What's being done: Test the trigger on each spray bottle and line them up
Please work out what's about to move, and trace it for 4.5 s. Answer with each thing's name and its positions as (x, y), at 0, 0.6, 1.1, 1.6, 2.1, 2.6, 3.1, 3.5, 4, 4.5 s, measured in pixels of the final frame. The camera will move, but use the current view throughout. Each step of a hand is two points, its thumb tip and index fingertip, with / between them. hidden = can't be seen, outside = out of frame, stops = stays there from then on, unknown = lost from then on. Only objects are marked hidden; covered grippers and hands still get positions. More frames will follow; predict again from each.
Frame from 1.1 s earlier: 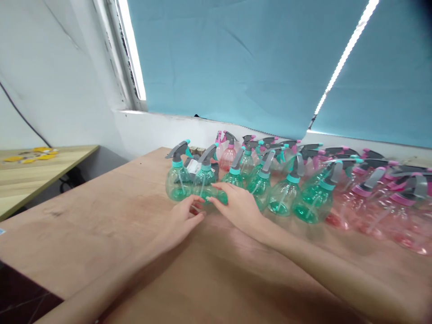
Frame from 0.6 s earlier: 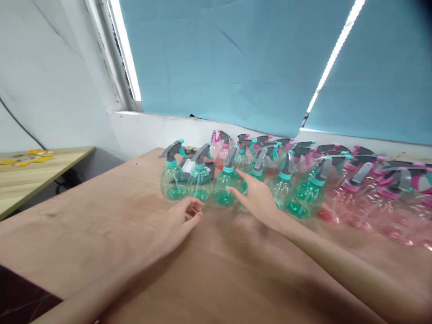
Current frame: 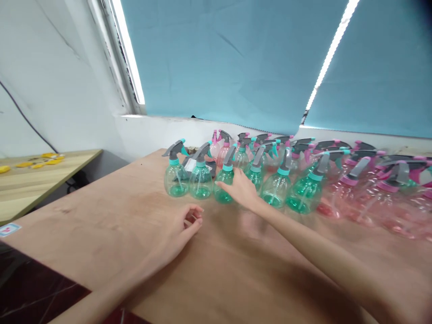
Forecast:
green spray bottle with grey head: (225, 183) (257, 237) (331, 258) (343, 242) (334, 238) (339, 238) (336, 238) (341, 239) (343, 237) (334, 237)
left hand: (201, 220)/(201, 214) (271, 208)/(256, 183) (320, 219)/(327, 204) (329, 214)/(332, 210) (331, 216)/(329, 192) (332, 214)/(336, 194) (328, 215)/(333, 192) (332, 217)/(339, 208) (334, 214)/(337, 198) (326, 216)/(331, 194)
right hand: (219, 182)/(230, 171) (243, 238)/(250, 215) (326, 279)/(307, 229) (337, 265)/(318, 232) stops

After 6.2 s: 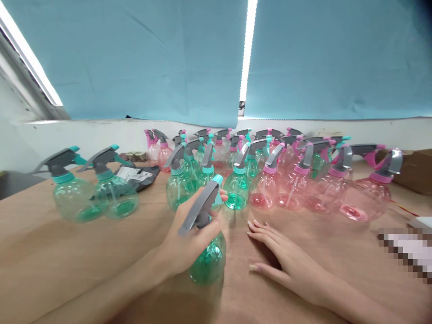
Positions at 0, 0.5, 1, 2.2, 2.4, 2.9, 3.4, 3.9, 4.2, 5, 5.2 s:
left hand: (218, 217)/(227, 196) (217, 216)/(223, 193) (218, 215)/(222, 189) (218, 214)/(224, 190) (218, 213)/(224, 190) (215, 216)/(222, 205) (217, 215)/(224, 193) stops
right hand: (253, 270)/(247, 237) (253, 270)/(247, 235) (251, 265)/(246, 233) (239, 256)/(235, 227) stops

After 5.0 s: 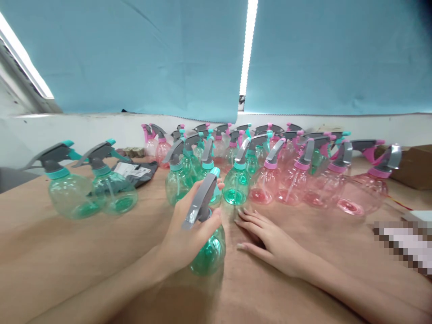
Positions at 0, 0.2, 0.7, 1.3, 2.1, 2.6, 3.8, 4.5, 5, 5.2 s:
green spray bottle with grey head: (207, 242) (206, 242) (203, 246) (209, 247) (141, 258) (135, 209) (148, 187) stops
green spray bottle with grey head: (178, 182) (178, 182) (178, 182) (178, 182) (178, 182) (178, 182) (178, 182) (177, 189) (174, 201) (171, 225)
left hand: (219, 209)/(223, 186) (219, 209)/(222, 188) (215, 211)/(218, 205) (219, 211)/(223, 193) (152, 222)/(147, 186) (96, 226)/(102, 219) (124, 243)/(129, 237) (127, 243)/(133, 234) (127, 244)/(132, 234) (135, 243)/(138, 220)
right hand: (240, 249)/(236, 222) (240, 249)/(235, 222) (240, 250)/(235, 222) (240, 248)/(234, 223) (125, 275)/(149, 237) (114, 217)/(139, 198) (137, 207)/(153, 187) (166, 194)/(189, 170) (161, 210)/(187, 185) (156, 239)/(185, 204)

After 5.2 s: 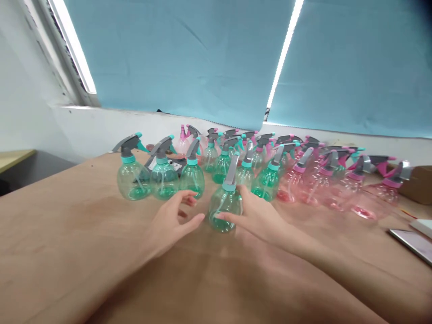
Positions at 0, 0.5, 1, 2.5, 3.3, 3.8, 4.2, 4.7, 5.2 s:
green spray bottle with grey head: (225, 205) (277, 247) (286, 224) (284, 217) stops
left hand: (202, 214)/(198, 199) (297, 211)/(289, 195) (289, 198)/(293, 186) (289, 196)/(290, 179) (290, 196)/(291, 181) (290, 198)/(294, 188) (290, 200)/(296, 183) (289, 198)/(291, 181) (291, 196)/(292, 179)
right hand: (219, 213)/(233, 190) (266, 265)/(272, 230) (295, 233)/(288, 207) (294, 234)/(282, 214) (293, 234)/(282, 215) unknown

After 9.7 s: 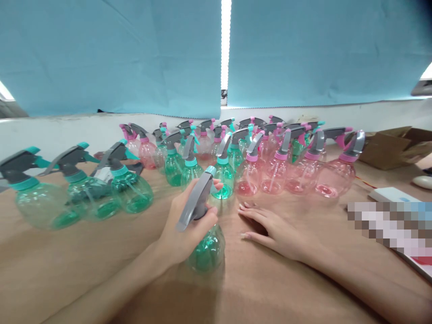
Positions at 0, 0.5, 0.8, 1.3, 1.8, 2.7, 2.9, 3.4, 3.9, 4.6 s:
green spray bottle with grey head: (205, 242) (205, 244) (206, 244) (206, 243) (207, 244) (206, 244) (206, 244) (205, 247) (206, 244) (196, 246)
left hand: (216, 207)/(220, 188) (214, 210)/(216, 202) (216, 209)/(220, 193) (217, 206)/(219, 189) (217, 204)/(220, 189) (217, 206)/(220, 188) (217, 208)/(220, 190) (215, 210)/(218, 205) (217, 204)/(221, 184) (206, 208)/(211, 190)

